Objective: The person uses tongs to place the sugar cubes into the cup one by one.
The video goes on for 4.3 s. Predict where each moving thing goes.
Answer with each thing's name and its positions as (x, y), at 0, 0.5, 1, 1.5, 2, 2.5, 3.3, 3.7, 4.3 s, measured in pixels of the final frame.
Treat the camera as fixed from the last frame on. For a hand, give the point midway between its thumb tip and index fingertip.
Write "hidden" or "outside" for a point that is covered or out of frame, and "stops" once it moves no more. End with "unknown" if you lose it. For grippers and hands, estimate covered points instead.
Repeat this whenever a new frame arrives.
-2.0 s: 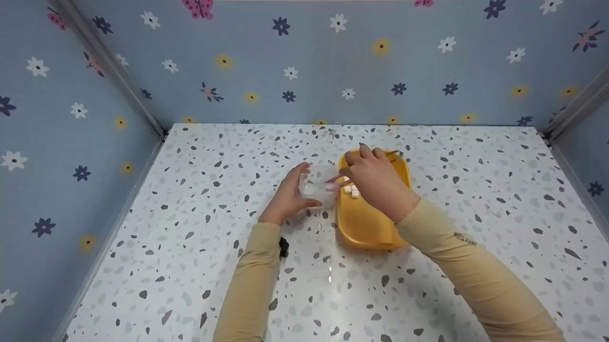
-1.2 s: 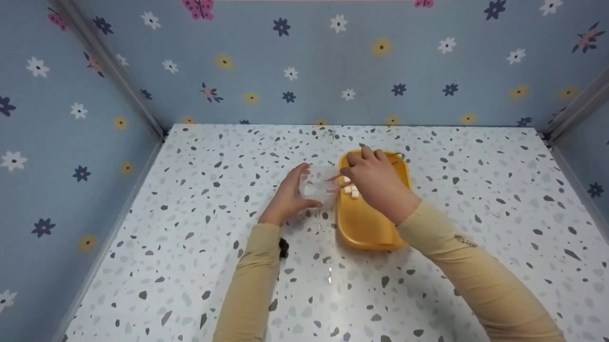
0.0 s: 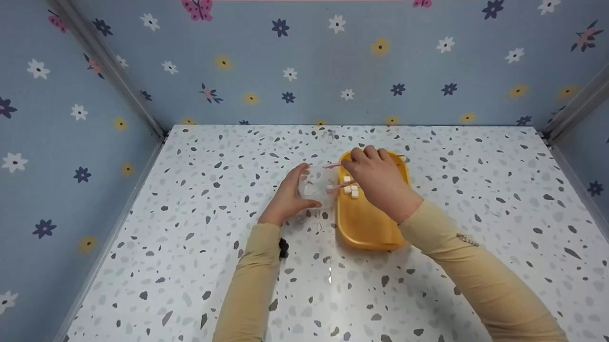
pink-tipped tongs: (350, 175) (363, 170) (368, 172) (373, 174) (379, 176) (381, 177) (383, 181) stops
right hand: (347, 167) (358, 162) (365, 166) (371, 168) (376, 171) (377, 173) (380, 177) stops

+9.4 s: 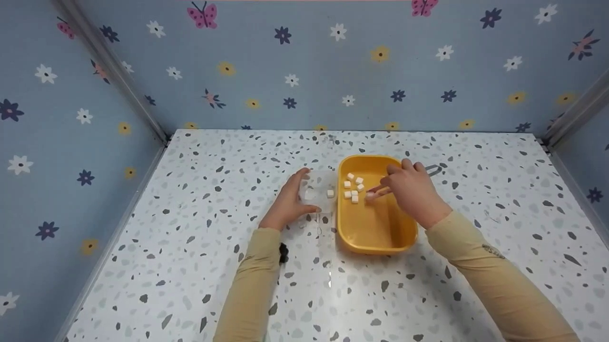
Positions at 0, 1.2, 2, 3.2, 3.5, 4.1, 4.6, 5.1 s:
pink-tipped tongs: (386, 188) (374, 177) (367, 176) (350, 182) (349, 183) (348, 184) (349, 183) (353, 180)
white sugar cube: (370, 195) (355, 184) (348, 182) (331, 189) (330, 190) (329, 191) (330, 191) hidden
right hand: (383, 183) (369, 174) (363, 172) (345, 178) (344, 180) (342, 180) (342, 179) (348, 174)

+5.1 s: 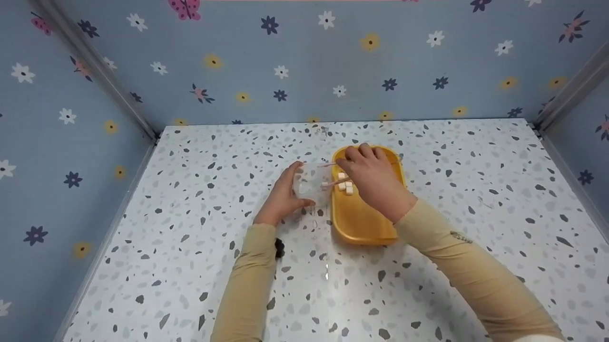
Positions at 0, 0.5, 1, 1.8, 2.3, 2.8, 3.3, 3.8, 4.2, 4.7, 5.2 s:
pink-tipped tongs: (346, 172) (361, 167) (368, 171) (371, 178) (370, 183) (369, 184) stops
right hand: (341, 166) (353, 160) (361, 165) (367, 176) (363, 178) (362, 181) stops

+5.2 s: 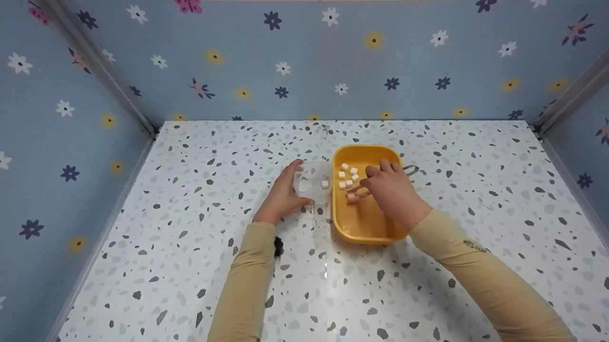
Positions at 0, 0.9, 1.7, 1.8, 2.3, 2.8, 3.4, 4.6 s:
pink-tipped tongs: (368, 188) (369, 189) (369, 189) (369, 189) (374, 181) (369, 175) (362, 171) (346, 175)
white sugar cube: (351, 196) (352, 197) (352, 196) (353, 196) (355, 188) (349, 181) (341, 177) (326, 181)
right hand: (362, 184) (362, 185) (363, 184) (364, 184) (368, 177) (364, 170) (358, 166) (342, 171)

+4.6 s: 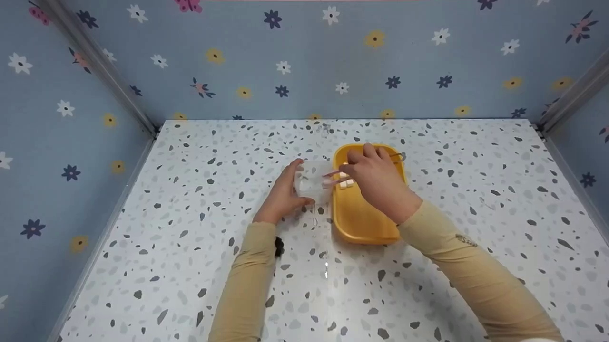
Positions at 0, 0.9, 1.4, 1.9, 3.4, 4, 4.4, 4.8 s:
pink-tipped tongs: (346, 175) (346, 174) (347, 173) (360, 167) (373, 171) stops
right hand: (343, 170) (344, 169) (344, 166) (353, 163) (367, 166) (365, 170) stops

